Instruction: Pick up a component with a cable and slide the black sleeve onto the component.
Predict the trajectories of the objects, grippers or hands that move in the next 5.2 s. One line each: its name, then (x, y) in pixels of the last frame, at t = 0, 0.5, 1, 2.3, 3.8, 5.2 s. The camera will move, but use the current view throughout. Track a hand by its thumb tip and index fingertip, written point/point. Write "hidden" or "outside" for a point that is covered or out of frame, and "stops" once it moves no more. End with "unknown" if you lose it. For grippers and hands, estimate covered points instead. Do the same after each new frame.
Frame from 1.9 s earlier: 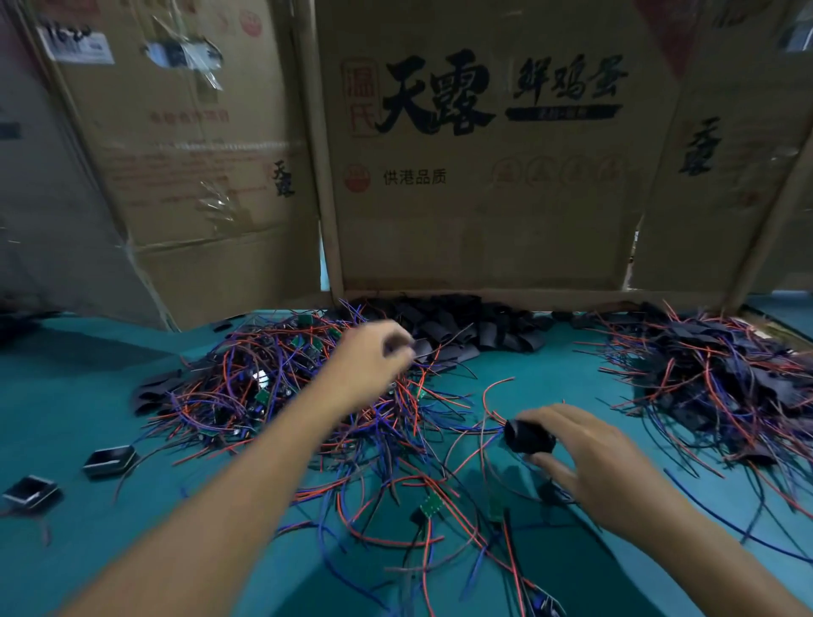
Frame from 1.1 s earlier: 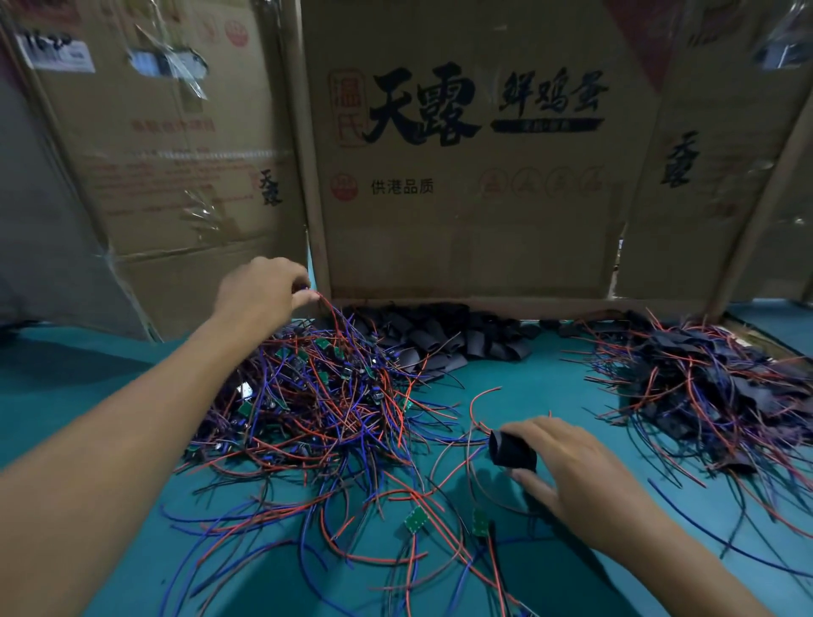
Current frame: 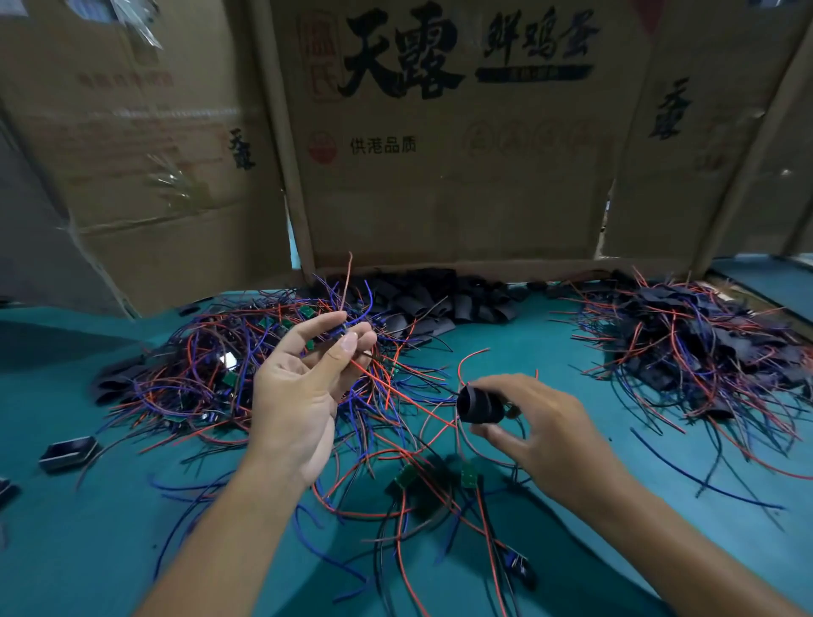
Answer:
black sleeve: (480, 406) (466, 419) (476, 401) (492, 389) (605, 265) hidden
small circuit board with wires: (347, 338) (340, 342) (458, 381) (462, 380) (596, 262) hidden
left hand: (349, 339)/(340, 316) (342, 338)/(334, 317) (452, 388)/(469, 353) (463, 399)/(459, 352) (430, 393)/(429, 384) (453, 404)/(455, 376)
right hand: (476, 431)/(470, 394) (470, 443)/(456, 398) (462, 422)/(467, 385) (480, 408)/(484, 365) (600, 266)/(620, 266) (466, 355)/(429, 406)

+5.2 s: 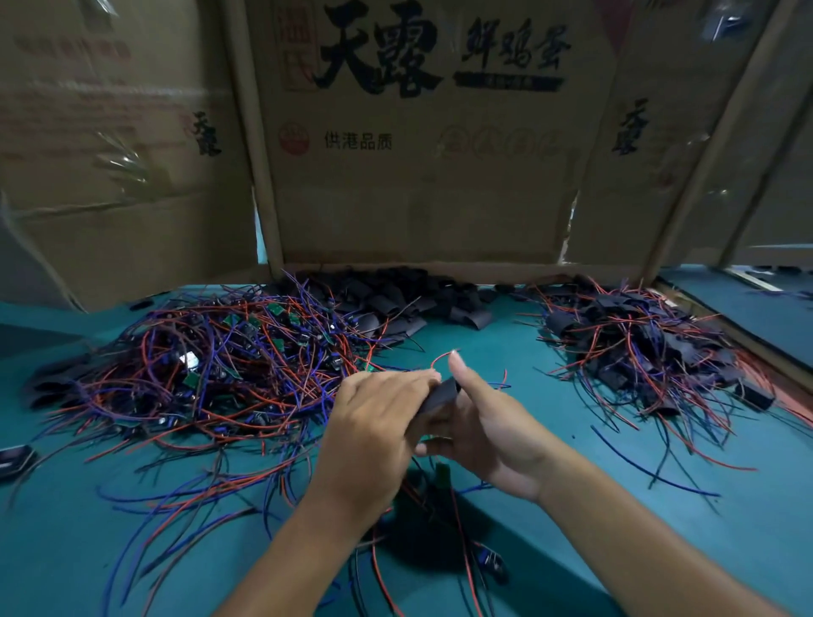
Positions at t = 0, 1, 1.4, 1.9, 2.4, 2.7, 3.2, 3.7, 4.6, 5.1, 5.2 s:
black sleeve: (436, 402) (446, 393) (435, 399) (438, 390) (469, 354) (473, 353) (446, 380) (453, 379) (438, 409) (431, 388) (429, 388)
small circuit board with wires: hidden hidden hidden hidden (340, 319) (299, 333) (296, 332) (301, 340) (349, 357) (397, 376) (397, 375)
left hand: (431, 406)/(433, 378) (324, 354)/(313, 389) (338, 307)/(312, 327) (336, 333)/(316, 347) (336, 307)/(357, 317) (284, 329)/(307, 324) (282, 326)/(310, 317) (286, 329)/(314, 322) (344, 358)/(357, 351) (395, 386)/(391, 365) (398, 388)/(393, 366)
right hand: (446, 357)/(407, 408) (436, 405)/(431, 376) (428, 423)/(427, 384) (433, 413)/(436, 372) (461, 368)/(466, 332) (465, 376)/(462, 336) (449, 403)/(432, 370) (453, 399)/(433, 360) (430, 434)/(415, 388) (419, 411)/(420, 370) (419, 410)/(420, 367)

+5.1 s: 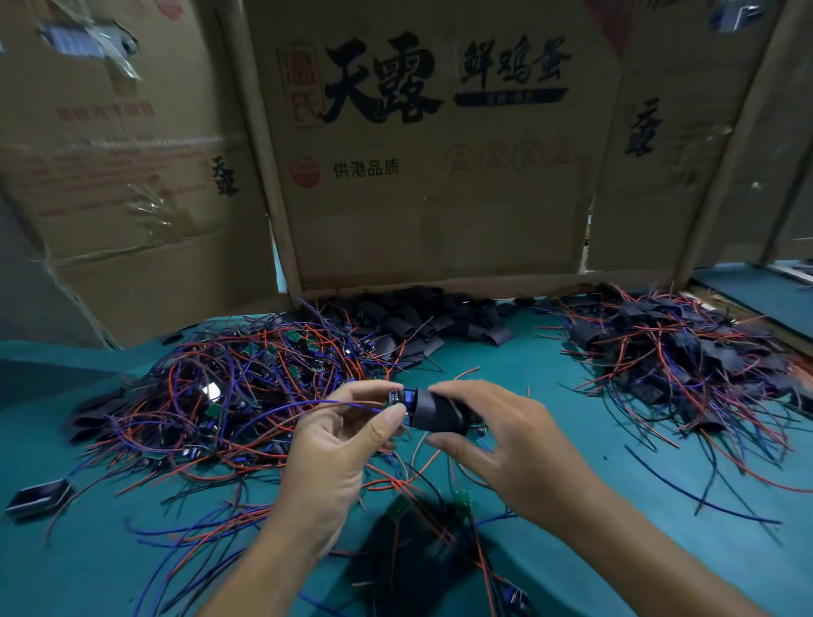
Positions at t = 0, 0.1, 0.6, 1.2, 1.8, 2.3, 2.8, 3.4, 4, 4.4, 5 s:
black sleeve: (441, 412) (439, 412) (440, 414) (437, 418) (433, 425) (576, 312) hidden hidden hidden hidden hidden
small circuit board with wires: (404, 401) (403, 400) (409, 406) (412, 413) (416, 422) (568, 311) hidden hidden hidden hidden hidden
black sleeve: hidden hidden hidden hidden hidden hidden hidden (430, 433) (446, 468) (470, 428) (480, 423)
left hand: (401, 412)/(398, 390) (404, 414)/(401, 391) (418, 421)/(411, 397) (419, 425)/(401, 419) (411, 421)/(421, 435) (400, 427)/(403, 449) (418, 449)/(418, 463) (440, 456)/(435, 391) (448, 449)/(426, 438) (359, 390)/(361, 363) (354, 346)/(348, 338)
right hand: (429, 436)/(429, 393) (429, 435)/(429, 391) (428, 438)/(428, 394) (427, 441)/(425, 395) (426, 435)/(419, 398) (568, 320)/(580, 318) (485, 337)/(516, 310) (436, 416)/(427, 440) (436, 491)/(425, 438) (459, 447)/(462, 421) (465, 443)/(470, 413)

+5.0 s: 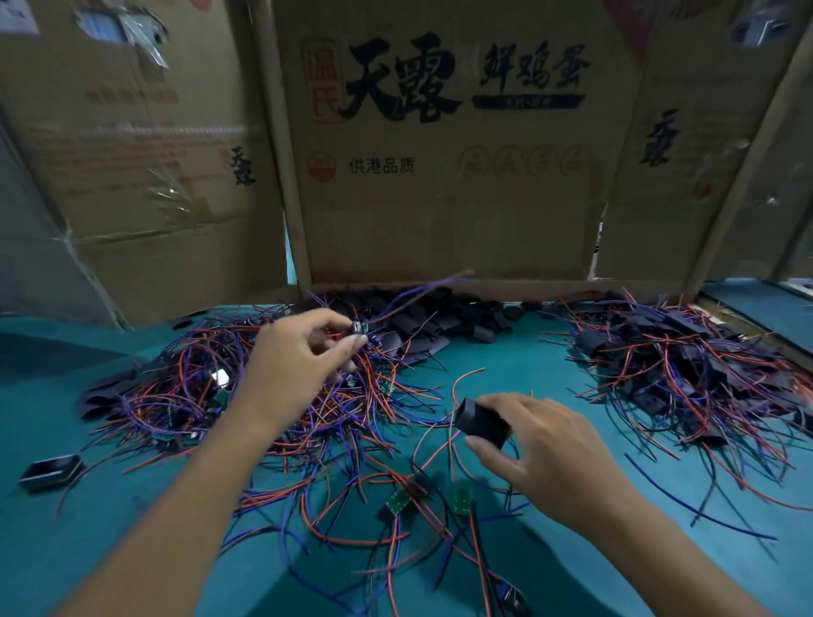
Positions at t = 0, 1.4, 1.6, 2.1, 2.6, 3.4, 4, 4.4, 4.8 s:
black sleeve: (483, 422) (448, 437) (451, 436) (478, 408) (473, 416) (459, 434) (452, 453) (577, 291) hidden
small circuit board with wires: (354, 328) (318, 347) (340, 357) (443, 406) (442, 412) (437, 425) (442, 440) (571, 292) hidden
left hand: (363, 340)/(357, 333) (326, 347)/(302, 325) (352, 355)/(329, 334) (435, 404)/(435, 388) (432, 404)/(437, 403) (442, 428)/(435, 425) (443, 446)/(439, 433) (398, 401)/(393, 395) (364, 388)/(358, 403)
right hand: (467, 441)/(473, 413) (436, 463)/(439, 433) (437, 460)/(440, 423) (470, 429)/(470, 393) (467, 437)/(465, 401) (452, 451)/(447, 411) (458, 470)/(456, 459) (585, 298)/(591, 299) (505, 327)/(501, 313)

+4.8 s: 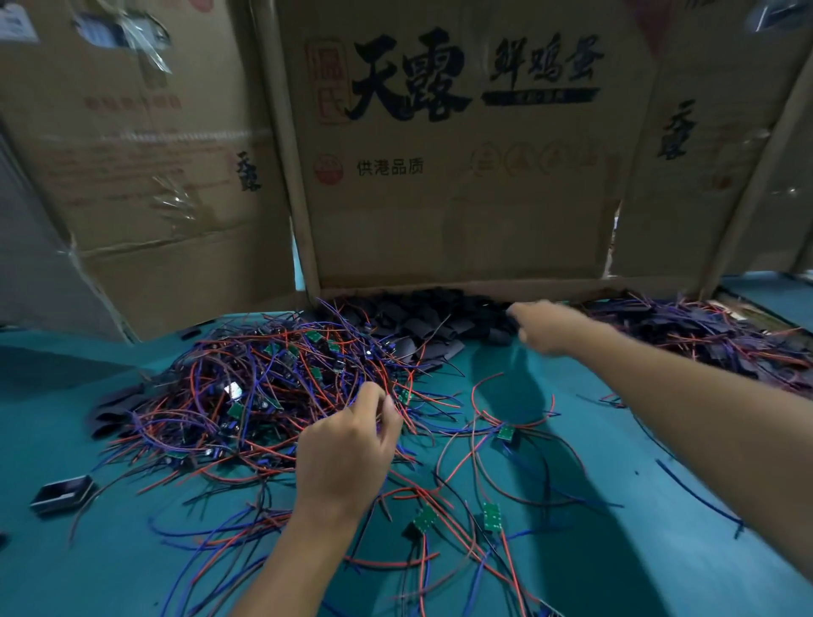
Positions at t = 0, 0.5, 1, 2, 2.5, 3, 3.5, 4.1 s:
black sleeve: hidden (464, 347) (488, 445) (572, 383) (533, 391) (477, 425) (447, 459) (504, 427)
small circuit board with wires: hidden hidden hidden (415, 351) (369, 352) (315, 344) (307, 347) (356, 359)
left hand: (385, 399)/(379, 415) (422, 407)/(406, 393) (505, 467)/(492, 414) (414, 334)/(400, 358) (355, 346)/(367, 356) (306, 336)/(328, 349) (306, 341)/(329, 350) (348, 348)/(379, 346)
right hand: (522, 329)/(518, 314) (471, 333)/(457, 340) (490, 431)/(471, 440) (577, 368)/(559, 374) (539, 379)/(519, 387) (468, 449)/(468, 424) (445, 485)/(438, 448) (503, 423)/(479, 423)

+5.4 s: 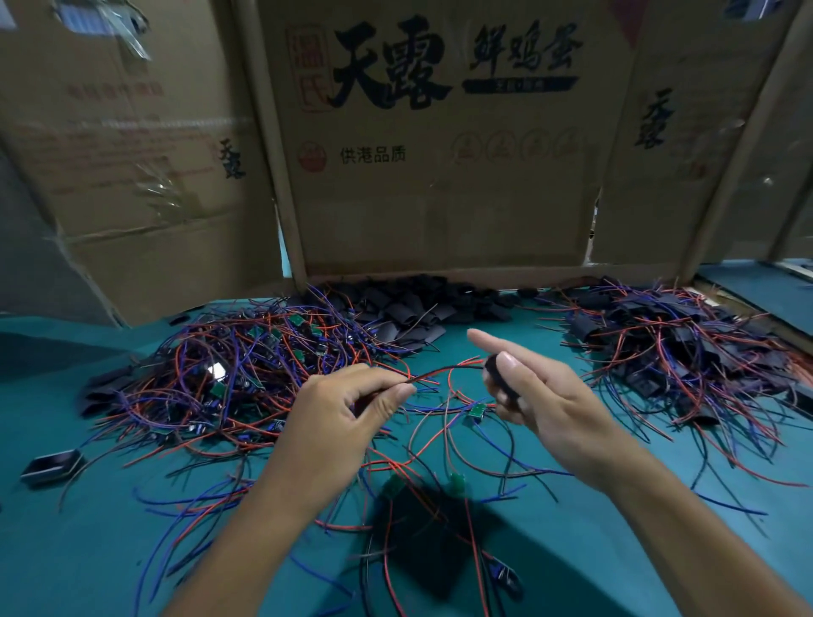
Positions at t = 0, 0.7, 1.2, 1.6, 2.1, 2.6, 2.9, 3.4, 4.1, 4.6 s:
black sleeve: (500, 375) (456, 416) (463, 418) (468, 429) (448, 411) (452, 400) (449, 407) (455, 413) (447, 424) (450, 408)
small circuit board with wires: (365, 402) (403, 414) (398, 421) (394, 427) (418, 403) (430, 394) (432, 402) (438, 417) (430, 417) (432, 402)
left hand: (408, 385)/(414, 390) (420, 430)/(429, 393) (406, 430)/(431, 396) (422, 421)/(429, 414) (430, 423)/(428, 392) (428, 401)/(434, 381) (432, 407)/(435, 393) (432, 421)/(439, 406) (421, 409)/(422, 431) (410, 405)/(412, 410)
right hand: (499, 361)/(468, 334) (438, 434)/(431, 371) (445, 419)/(436, 357) (449, 432)/(447, 406) (435, 424)/(432, 409) (446, 417)/(435, 391) (449, 414)/(439, 405) (454, 396)/(441, 419) (444, 402)/(443, 408) (442, 424)/(432, 393)

